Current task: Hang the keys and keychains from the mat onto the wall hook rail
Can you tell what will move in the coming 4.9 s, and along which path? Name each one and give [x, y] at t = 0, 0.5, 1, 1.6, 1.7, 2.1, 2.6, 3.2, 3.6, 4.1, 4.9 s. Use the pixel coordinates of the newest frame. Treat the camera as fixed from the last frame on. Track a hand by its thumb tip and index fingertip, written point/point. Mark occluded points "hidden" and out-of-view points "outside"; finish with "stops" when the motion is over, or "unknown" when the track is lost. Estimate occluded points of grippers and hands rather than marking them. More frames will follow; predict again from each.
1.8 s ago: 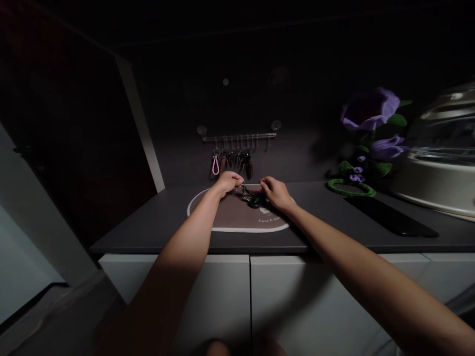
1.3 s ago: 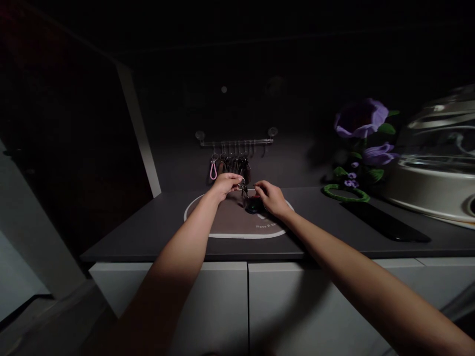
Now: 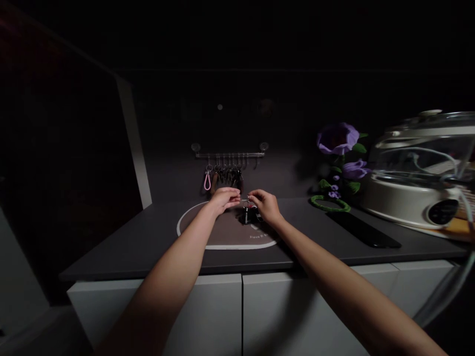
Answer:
small bunch of keys on a ring: [246, 205] [249, 190] [248, 172] [245, 175] [246, 175] stops
key bunch with black car fob: [250, 217] [250, 217] [250, 217] [250, 217] [250, 217] [250, 217] [250, 217] [254, 215] [256, 214] [249, 207] [242, 196]
left hand: [239, 193]/[239, 191] [238, 192]/[238, 192] [233, 192]/[235, 191] [232, 191]/[234, 191] [232, 192]/[234, 191] [234, 194]/[236, 192] [248, 202]/[248, 200] unknown
right hand: [250, 195]/[248, 196] [248, 175]/[248, 176] [248, 159]/[247, 158] [247, 163]/[247, 163] [247, 164]/[248, 165] [248, 166]/[249, 166] [252, 173]/[254, 171] [260, 194]/[258, 194] [260, 196]/[259, 196] [257, 195]/[256, 196] [245, 201]/[251, 195]

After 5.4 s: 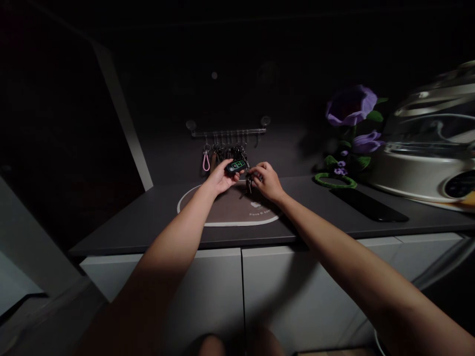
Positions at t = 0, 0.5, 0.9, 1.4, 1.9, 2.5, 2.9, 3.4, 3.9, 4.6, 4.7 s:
key bunch with black car fob: [240, 170] [242, 171] [244, 177] [250, 180] [251, 183] [251, 181] [258, 164] [259, 153] [253, 155] stops
left hand: [233, 160]/[239, 164] [234, 162]/[241, 164] [233, 171]/[240, 170] [242, 178]/[244, 178] [251, 170]/[249, 170] [248, 166]/[247, 165] [239, 162]/[241, 162] [233, 163]/[235, 164] stops
right hand: [254, 176]/[249, 173] [249, 174]/[249, 173] [255, 167]/[254, 170] [259, 162]/[258, 165] [253, 166]/[253, 167] [252, 165]/[253, 168] [259, 149]/[260, 153] [259, 138]/[257, 141] [255, 140]/[253, 143] [255, 144]/[253, 146] [255, 144]/[254, 146]

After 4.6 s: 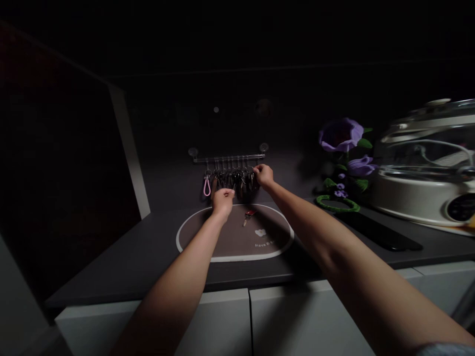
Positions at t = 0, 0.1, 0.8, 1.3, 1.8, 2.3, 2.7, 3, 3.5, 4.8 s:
key with red tag: [248, 217] [248, 217] [248, 217] [250, 214] [250, 213] [247, 214] [247, 212] [248, 209] [251, 209] [267, 175]
left hand: [234, 191]/[236, 193] [234, 191]/[236, 193] [241, 205]/[243, 205] [247, 214]/[246, 214] [246, 211]/[246, 212] [242, 204]/[244, 205] [243, 200]/[246, 202] [245, 198]/[247, 199] [248, 198]/[249, 199] [246, 202]/[247, 207]
right hand: [254, 169]/[253, 170] [255, 169]/[253, 170] [257, 195]/[257, 197] [257, 209]/[257, 210] [257, 209]/[256, 209] [255, 207]/[253, 204] [249, 206]/[248, 206] [249, 204]/[247, 201] [251, 201]/[252, 201] [267, 167]/[269, 170]

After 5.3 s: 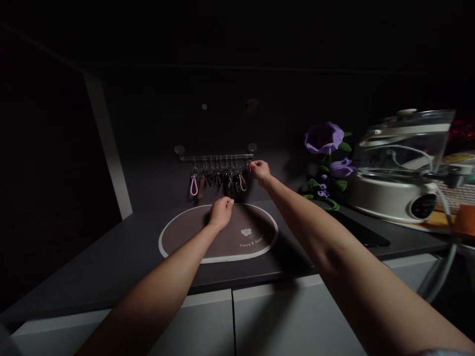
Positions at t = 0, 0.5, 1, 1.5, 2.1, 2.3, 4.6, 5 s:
pink loop keychain: [194, 185] [194, 185] [194, 185] [194, 185] [194, 185] [194, 185] hidden [199, 211]
brown leather strap keychain: [202, 185] [202, 185] [202, 185] [202, 185] [202, 185] [202, 185] hidden [195, 232]
key bunch with black car fob: [240, 183] [240, 183] [240, 183] [240, 183] [240, 183] [240, 183] [228, 172] [228, 215]
key with red tag: [250, 169] [249, 172] [248, 175] [246, 175] [246, 175] [246, 175] [241, 157] [229, 207]
left hand: [232, 200]/[233, 205] [232, 200]/[233, 204] [230, 200]/[232, 203] [230, 192]/[218, 171] [208, 241]/[188, 199] [206, 238]/[186, 198] unknown

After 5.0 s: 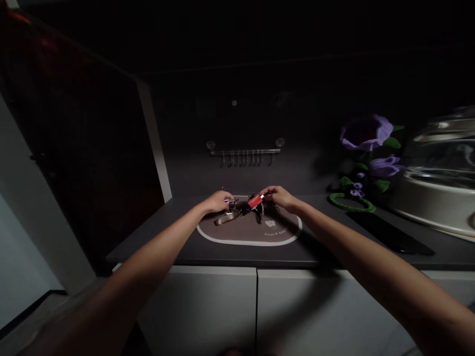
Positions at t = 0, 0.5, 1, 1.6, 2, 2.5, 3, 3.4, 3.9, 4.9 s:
pink loop keychain: [229, 202] [216, 211] [216, 211] [216, 211] [216, 211] [218, 206] [220, 201] [221, 197] [218, 206] [221, 197]
left hand: [229, 209]/[236, 201] [225, 202]/[228, 195] [210, 180]/[211, 205] [213, 183]/[211, 205] [228, 192]/[228, 194] [231, 206]/[232, 206] [227, 202]/[228, 204] [223, 194]/[223, 195] [220, 188]/[220, 189] [215, 186]/[217, 189]
right hand: [265, 199]/[261, 195] [268, 204]/[264, 203] [255, 179]/[256, 205] [250, 187]/[252, 211] [236, 185]/[236, 185] [236, 195]/[234, 195] [235, 200]/[232, 199] [233, 200]/[231, 199] [228, 197]/[226, 194] [229, 179]/[230, 182]

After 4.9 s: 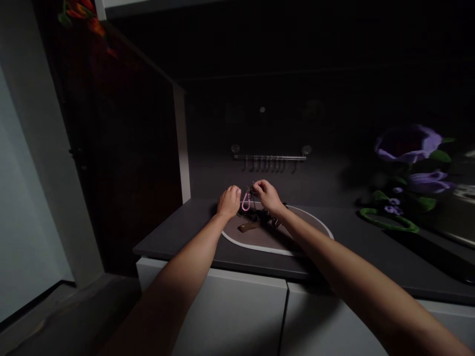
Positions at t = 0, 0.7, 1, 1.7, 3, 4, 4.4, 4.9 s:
pink loop keychain: [246, 201] [240, 177] [241, 178] [244, 179] stops
black-headed keys on a ring: hidden hidden hidden hidden [239, 211] [245, 202] [246, 204] [250, 203]
left hand: [239, 190]/[240, 193] [230, 189]/[232, 193] [230, 189]/[231, 193] [234, 192]/[236, 194] [234, 211]/[235, 213] [242, 198]/[243, 200] [245, 198]/[245, 199] [245, 197]/[246, 198]
right hand: [254, 184]/[254, 187] [247, 162]/[245, 167] unknown

